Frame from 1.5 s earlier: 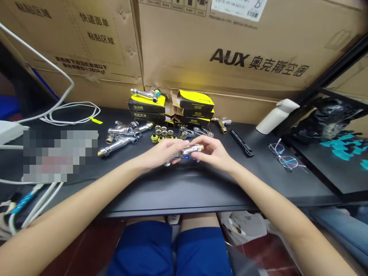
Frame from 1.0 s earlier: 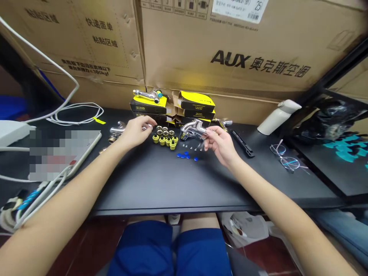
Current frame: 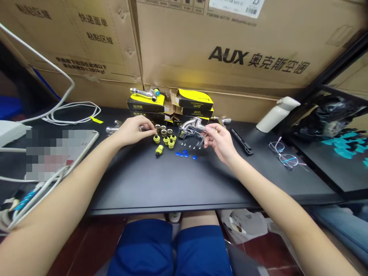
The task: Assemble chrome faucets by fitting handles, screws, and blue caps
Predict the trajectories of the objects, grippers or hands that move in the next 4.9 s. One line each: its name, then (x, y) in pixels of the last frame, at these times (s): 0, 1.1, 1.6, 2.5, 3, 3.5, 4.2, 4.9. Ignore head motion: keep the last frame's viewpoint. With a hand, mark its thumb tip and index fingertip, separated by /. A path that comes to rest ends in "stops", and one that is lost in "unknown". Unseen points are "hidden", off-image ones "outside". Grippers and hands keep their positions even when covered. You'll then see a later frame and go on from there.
chrome faucet body: (195, 126) (187, 131) (190, 130) (195, 146) (195, 148) (195, 147) (195, 147) (193, 150)
small metal ring nut: (156, 130) (172, 133) (175, 129) (181, 139) (182, 141) (183, 139) (183, 139) hidden
left hand: (156, 132)/(153, 131) (180, 142)/(174, 133) (176, 132)/(176, 130) (186, 144)/(185, 141) (182, 147)/(184, 140) (185, 139)/(185, 141) (186, 140)/(186, 143) (185, 147)/(185, 145)
right hand: (205, 128)/(206, 129) (195, 138)/(193, 135) (197, 139)/(194, 134) (190, 142)/(189, 145) (190, 143)/(189, 147) (189, 145)/(190, 147) (189, 144)/(189, 146) (186, 152)/(187, 152)

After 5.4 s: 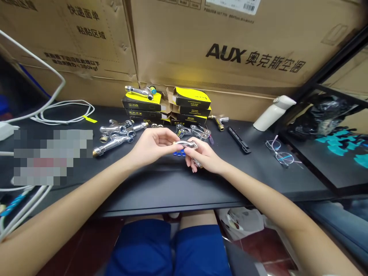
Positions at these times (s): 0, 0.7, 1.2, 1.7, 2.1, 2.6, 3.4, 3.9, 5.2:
chrome faucet body: (191, 149) (198, 137) (198, 138) (174, 168) (168, 169) (174, 168) stops
small metal ring nut: hidden (180, 133) (180, 133) (161, 163) (159, 157) (160, 160) hidden hidden hidden
yellow valve cartridge: (156, 150) (156, 150) (154, 151) (154, 140) (159, 136) (169, 141) (174, 144) (178, 147) hidden
chrome lever handle: hidden hidden hidden (203, 134) (203, 134) (204, 134) (204, 137) (188, 142) (177, 144)
left hand: (184, 148)/(180, 142) (138, 149)/(150, 151) (147, 153)/(156, 155) (155, 147)/(150, 147) (162, 142)/(157, 140) (171, 143)/(171, 140) (178, 149)/(176, 142) (181, 152)/(181, 149) (184, 152)/(182, 150)
right hand: (185, 150)/(186, 150) (194, 133)/(196, 137) (194, 134)/(196, 138) (178, 174)/(169, 165) (178, 172)/(165, 165) (202, 135)/(202, 135) (202, 141)/(202, 139) (189, 148)/(188, 139) (188, 147)/(185, 138)

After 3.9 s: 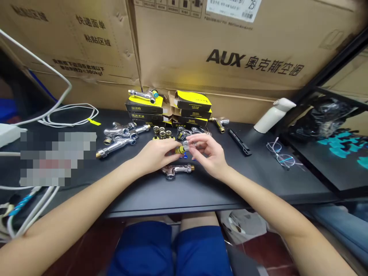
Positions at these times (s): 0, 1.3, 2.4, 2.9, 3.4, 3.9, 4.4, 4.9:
chrome lever handle: (189, 144) (178, 146) (178, 145) (181, 150) stops
left hand: (182, 154)/(182, 151) (185, 154)/(183, 152) (186, 154)/(183, 151) (187, 158)/(186, 154) (187, 158)/(185, 155) (187, 159)/(184, 157) stops
right hand: (190, 150)/(189, 142) (189, 149)/(186, 141) (196, 146)/(193, 147) (190, 149)/(189, 148) (192, 147)/(191, 147) (191, 151)/(187, 153) stops

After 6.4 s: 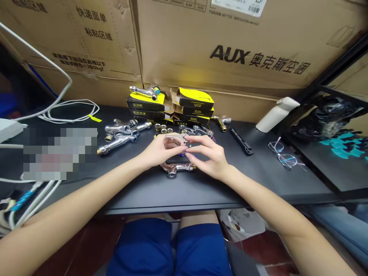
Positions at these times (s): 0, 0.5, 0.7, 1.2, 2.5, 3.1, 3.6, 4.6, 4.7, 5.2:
left hand: (189, 150)/(189, 144) (191, 148)/(192, 151) (190, 149)/(190, 151) (190, 148)/(190, 153) (190, 147)/(189, 153) (190, 147)/(188, 153) (190, 146)/(188, 153) (191, 154)/(190, 150) stops
right hand: (189, 155)/(186, 154) (190, 154)/(189, 153) (192, 150)/(191, 149) (198, 143)/(197, 141) (208, 139)/(207, 136) (214, 142)/(216, 140) (218, 141)/(218, 137) (215, 121)/(218, 134) stops

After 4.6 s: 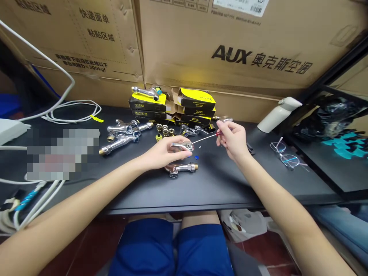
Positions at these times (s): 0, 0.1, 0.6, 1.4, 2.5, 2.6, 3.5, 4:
yellow valve cartridge: hidden hidden hidden (169, 137) (168, 135) (168, 136) (161, 134) (163, 137)
chrome lever handle: (183, 146) (183, 146) (183, 144) (178, 132) (177, 127) (179, 128) (172, 125) (174, 129)
red-handled screwdriver: (215, 135) (215, 135) (216, 135) (212, 133) (208, 134) (208, 135) (201, 142) (202, 142)
left hand: (193, 154)/(192, 150) (193, 155)/(192, 150) (193, 153)/(192, 151) (185, 139)/(177, 137) (182, 137)/(176, 138) (182, 139)/(177, 137) (176, 132)/(166, 142) (179, 136)/(169, 145)
right hand: (217, 121)/(220, 134) (216, 122)/(219, 135) (218, 122)/(220, 135) (210, 133)/(215, 135) (208, 135)/(209, 134) (208, 135)/(208, 137) (201, 140)/(208, 154) (202, 146)/(198, 143)

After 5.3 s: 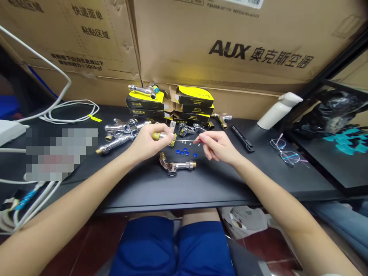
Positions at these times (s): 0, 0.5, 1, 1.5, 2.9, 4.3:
red-handled screwdriver: (197, 142) (202, 139) (200, 141) (205, 141) (195, 144) (192, 147)
right hand: (200, 136)/(195, 145) (200, 143)/(199, 143) (200, 146)/(197, 146) (203, 139)/(206, 140) (195, 141)/(193, 148) (194, 152)/(188, 150)

